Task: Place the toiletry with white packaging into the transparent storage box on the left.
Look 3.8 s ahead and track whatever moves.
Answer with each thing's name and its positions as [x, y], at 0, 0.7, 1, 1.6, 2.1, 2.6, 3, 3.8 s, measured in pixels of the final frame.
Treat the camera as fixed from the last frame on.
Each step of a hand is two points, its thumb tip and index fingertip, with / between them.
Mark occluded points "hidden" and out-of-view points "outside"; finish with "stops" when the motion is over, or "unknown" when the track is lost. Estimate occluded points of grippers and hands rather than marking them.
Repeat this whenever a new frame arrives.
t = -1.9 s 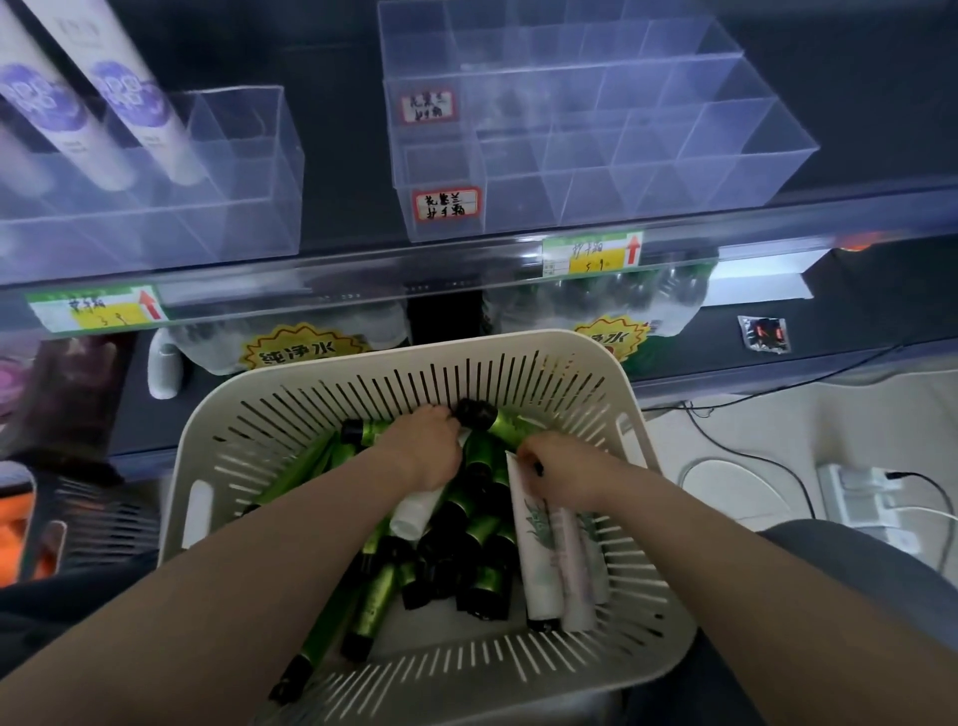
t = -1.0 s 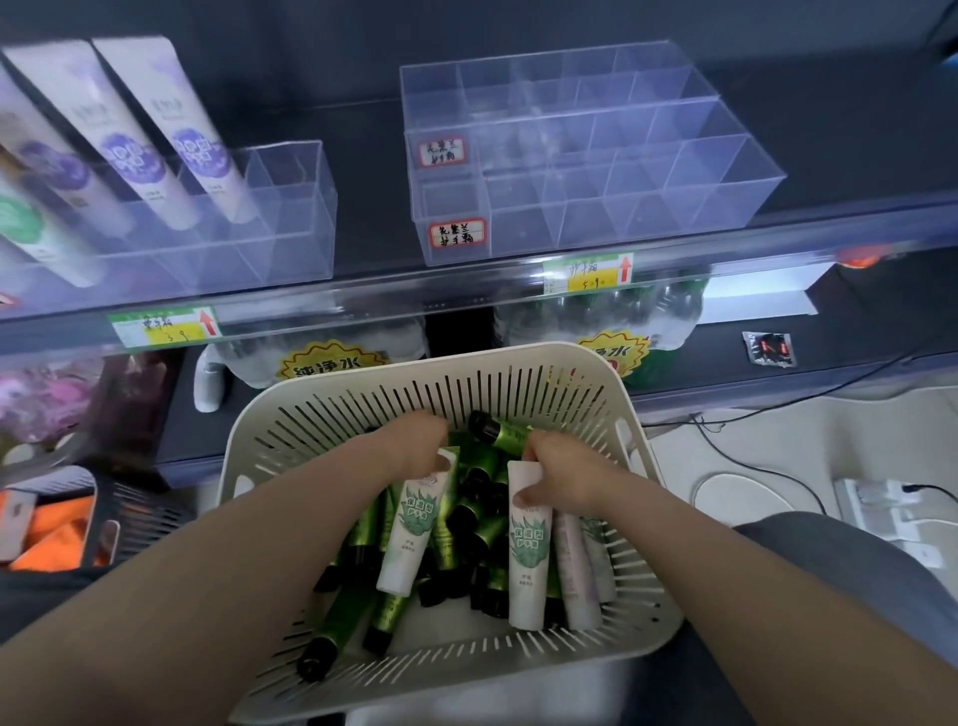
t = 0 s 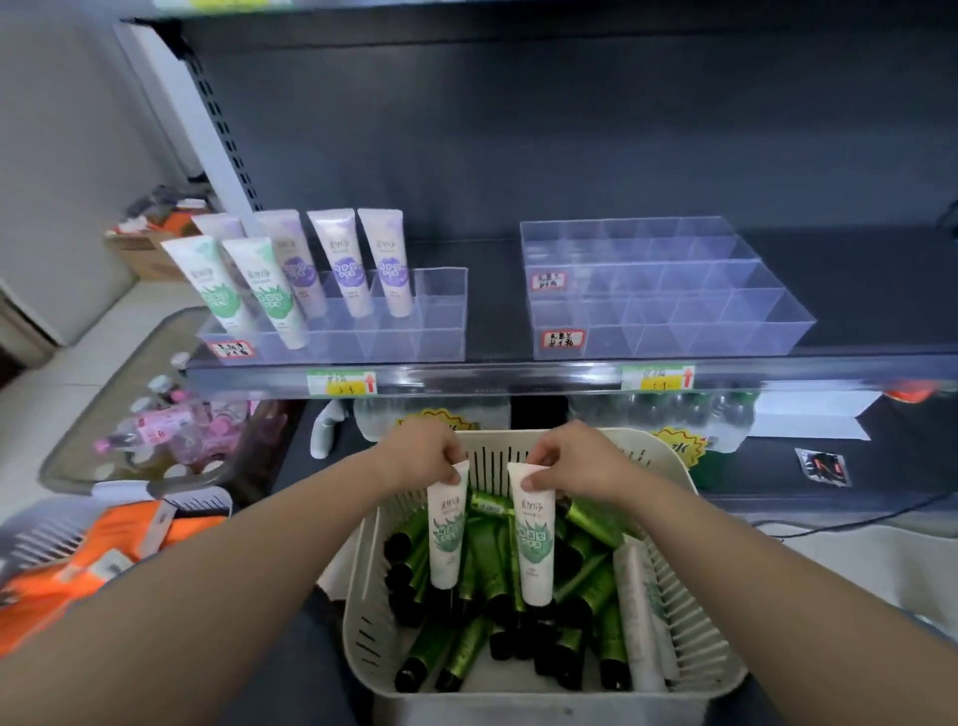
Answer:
white tube with green aloe print: [446, 524] [334, 350] [307, 264] [304, 274] [314, 283] stops
white tube with green aloe print: [534, 533] [414, 339] [384, 275] [371, 279] [372, 287] stops
left hand: [457, 475]/[459, 464] [332, 286]/[344, 283] [295, 200]/[317, 203] [296, 222]/[319, 229] [299, 233]/[325, 233] [342, 237]/[342, 196] [420, 277]/[411, 208] [582, 476]/[568, 415]
right hand: [519, 486]/[524, 474] [407, 287]/[406, 282] [381, 222]/[380, 216] [373, 235]/[362, 236] [374, 242]/[357, 238] [391, 248]/[388, 211] [468, 308]/[466, 234] [629, 490]/[609, 425]

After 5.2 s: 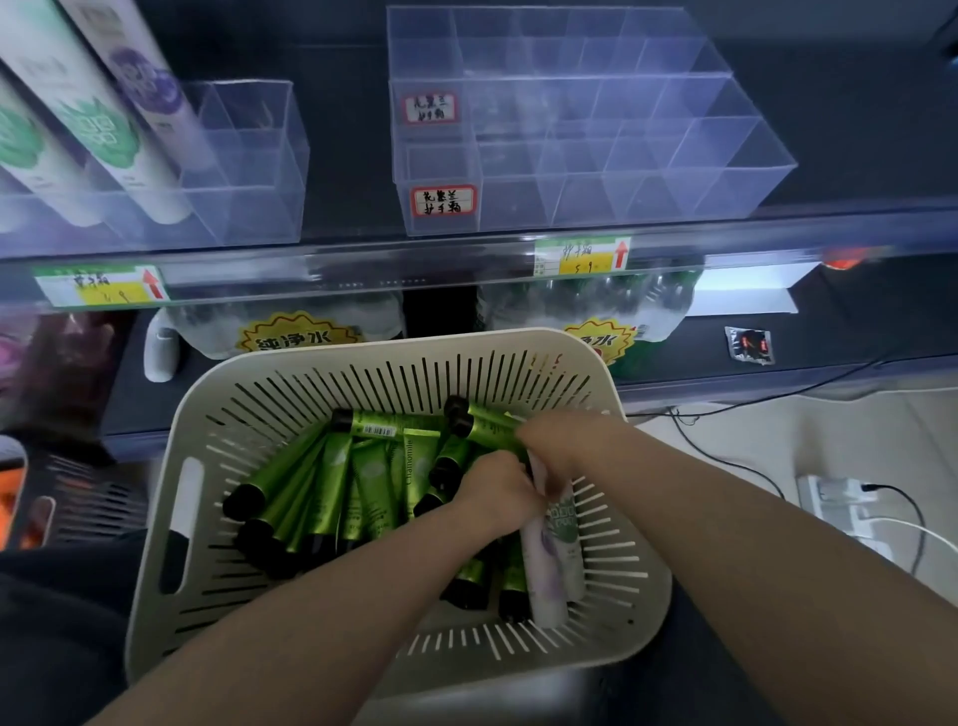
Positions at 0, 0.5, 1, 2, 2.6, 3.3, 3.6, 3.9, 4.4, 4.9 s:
pale pink tube with purple print: [543, 554] [518, 527] [417, 508] [198, 175] outside outside outside [203, 1] [214, 47] [230, 108]
white tube with green aloe print: [566, 531] [552, 511] [488, 500] [245, 261] outside [174, 87] [186, 104] [194, 108] stops
left hand: [537, 491]/[531, 505] [494, 494]/[493, 482] [402, 454]/[408, 444] [158, 79]/[202, 54] outside outside outside outside outside [253, 134]/outside
right hand: [547, 500]/[543, 471] [534, 484]/[530, 452] [476, 454]/[478, 435] [244, 183]/[232, 159] outside [154, 14]/outside [155, 22]/[135, 11] [164, 29]/outside [192, 9]/outside [280, 161]/outside

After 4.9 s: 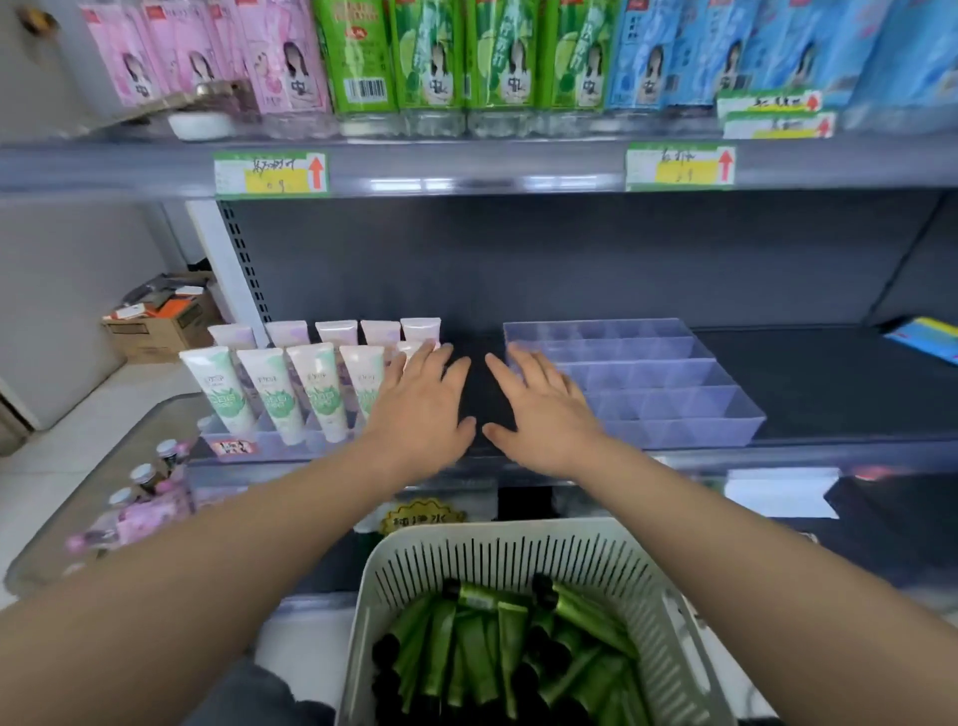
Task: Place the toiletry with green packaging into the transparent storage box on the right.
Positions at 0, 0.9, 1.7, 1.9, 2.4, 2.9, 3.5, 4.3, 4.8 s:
shiny green tube with black cap: hidden [488, 668] [488, 668] [488, 668] [492, 685] [484, 683] [499, 593] [550, 377] [530, 297]
shiny green tube with black cap: hidden [510, 663] [510, 663] [510, 663] [510, 667] [506, 663] [548, 582] [591, 394] [566, 311]
left hand: [474, 412]/[465, 348] [475, 616]/[466, 580] [476, 635]/[475, 626] [480, 633]/[476, 628] [488, 645]/[472, 623] [476, 644]/[473, 624] [489, 564]/[494, 546] [535, 341]/[544, 334] [517, 267]/[526, 261]
right hand: [482, 422]/[490, 347] [518, 617]/[518, 569] [516, 626]/[508, 603] [517, 626]/[508, 609] [515, 624]/[507, 608] [500, 622]/[494, 605] [542, 544]/[539, 532] [595, 357]/[592, 350] [579, 280]/[576, 276]

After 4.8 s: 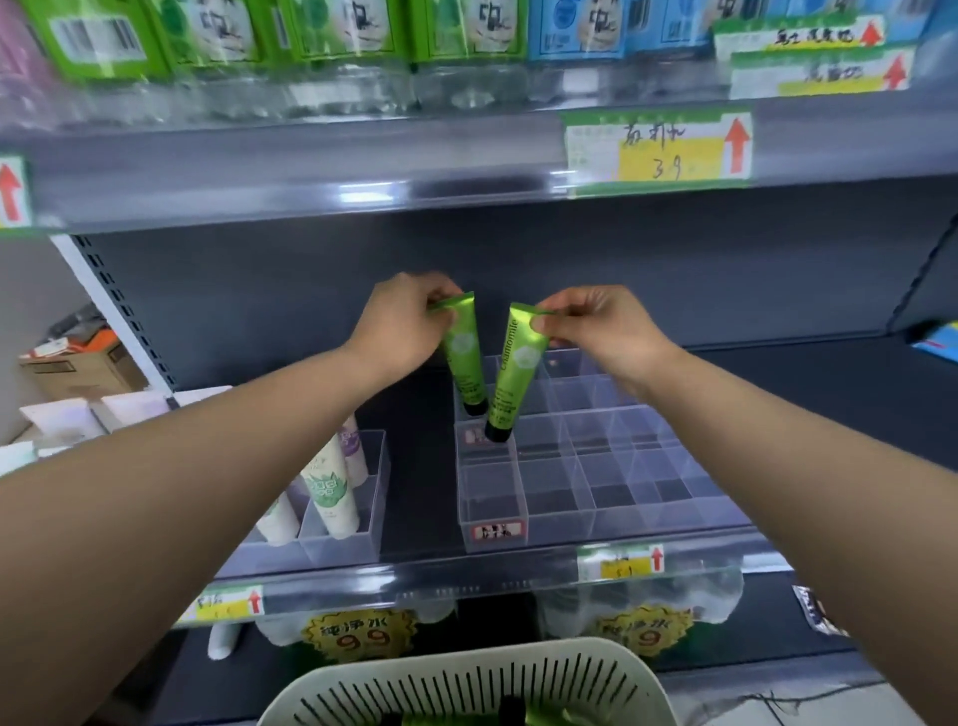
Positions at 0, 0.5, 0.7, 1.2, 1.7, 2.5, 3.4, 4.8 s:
shiny green tube with black cap: [464, 352] [460, 321] [462, 332] [461, 346] [464, 357] stops
shiny green tube with black cap: [515, 371] [494, 322] [489, 338] [482, 356] [487, 366] stops
left hand: [448, 306]/[462, 297] [448, 284]/[461, 281] [453, 296]/[465, 294] [457, 312]/[468, 310] [452, 330]/[452, 293] [436, 560]/[419, 459] outside/[529, 706] outside/[579, 722]
right hand: [534, 322]/[530, 315] [509, 290]/[505, 282] [498, 306]/[494, 299] [493, 317]/[479, 315] [481, 330]/[485, 296] [459, 551]/[486, 443] outside outside

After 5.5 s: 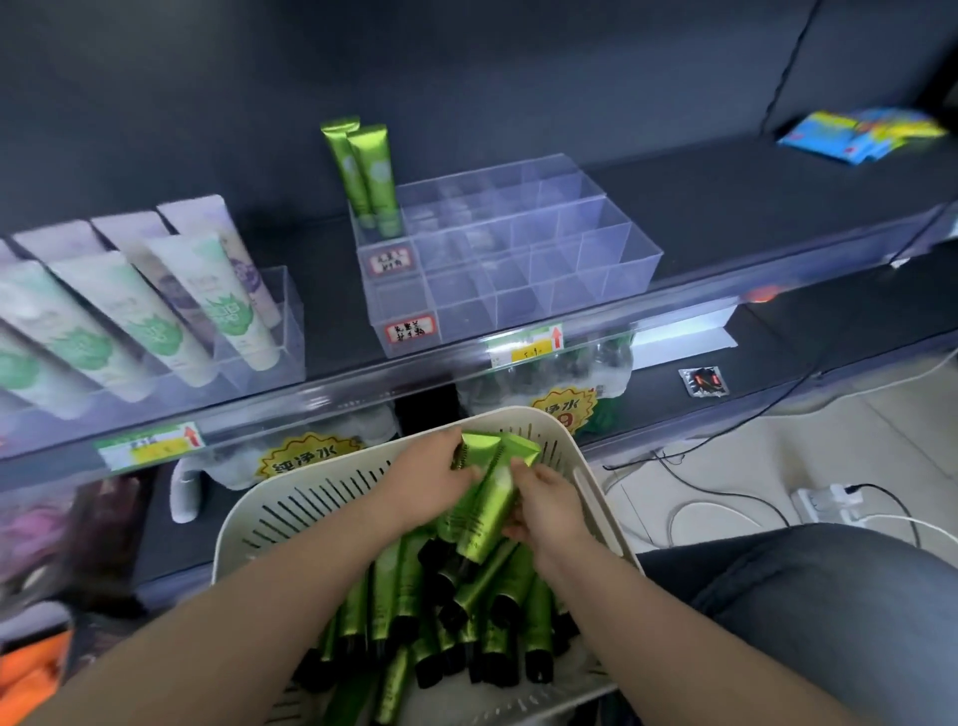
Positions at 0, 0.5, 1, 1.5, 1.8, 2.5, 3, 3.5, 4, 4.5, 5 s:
shiny green tube with black cap: [463, 494] [403, 411] [395, 218] [413, 142] [409, 139] [409, 174] stops
shiny green tube with black cap: [493, 504] [459, 421] [448, 217] [445, 140] [437, 129] [433, 176] stops
left hand: [482, 463]/[477, 447] [415, 376]/[403, 362] [396, 177]/[380, 153] [402, 108]/[402, 100] [396, 97]/[400, 91] [394, 132]/[407, 117] [387, 134]/[400, 113] [401, 127]/[397, 71] [402, 245]/[378, 166] [416, 441]/[398, 358] [451, 528]/[438, 501]
right hand: [512, 459]/[502, 477] [451, 366]/[454, 379] [445, 163]/[470, 171] [444, 92]/[456, 109] [437, 91]/[451, 103] [434, 147]/[441, 155] [435, 139]/[425, 125] [422, 137]/[421, 100] [413, 250]/[411, 175] [455, 439]/[437, 356] [507, 532]/[503, 514]

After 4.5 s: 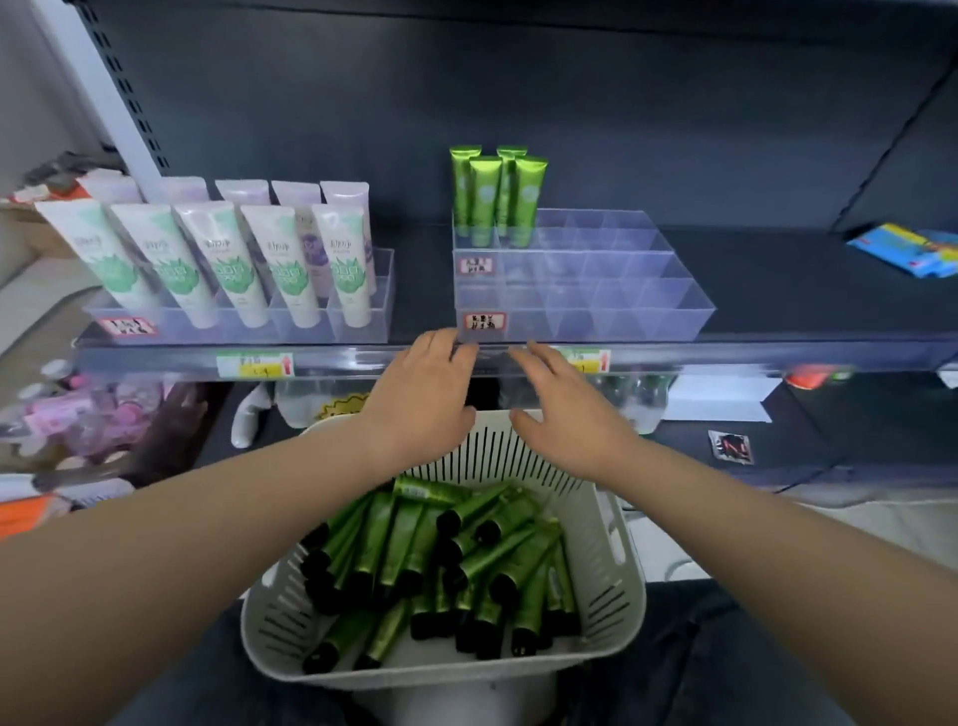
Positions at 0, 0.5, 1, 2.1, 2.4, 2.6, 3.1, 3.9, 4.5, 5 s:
shiny green tube with black cap: [476, 506] [476, 506] [476, 506] [466, 501] [456, 505] [451, 507] [458, 482] [551, 265] [583, 173] [576, 148]
shiny green tube with black cap: [509, 516] [509, 516] [509, 516] [505, 531] [500, 524] [497, 522] [517, 485] [584, 311] [592, 222] [591, 175]
left hand: [474, 403]/[475, 334] [476, 495]/[469, 472] [477, 480]/[475, 493] [487, 501]/[472, 505] [476, 499]/[459, 500] [469, 497]/[462, 495] [467, 457]/[462, 450] [544, 242]/[524, 237] [577, 155]/[568, 151] [568, 128]/[571, 115]
right hand: [507, 408]/[507, 340] [523, 512]/[522, 499] [526, 510]/[520, 522] [504, 507]/[516, 498] [496, 503]/[506, 484] [492, 505]/[499, 485] [514, 465]/[521, 443] [588, 277]/[599, 257] [599, 192]/[596, 181] [601, 155]/[598, 146]

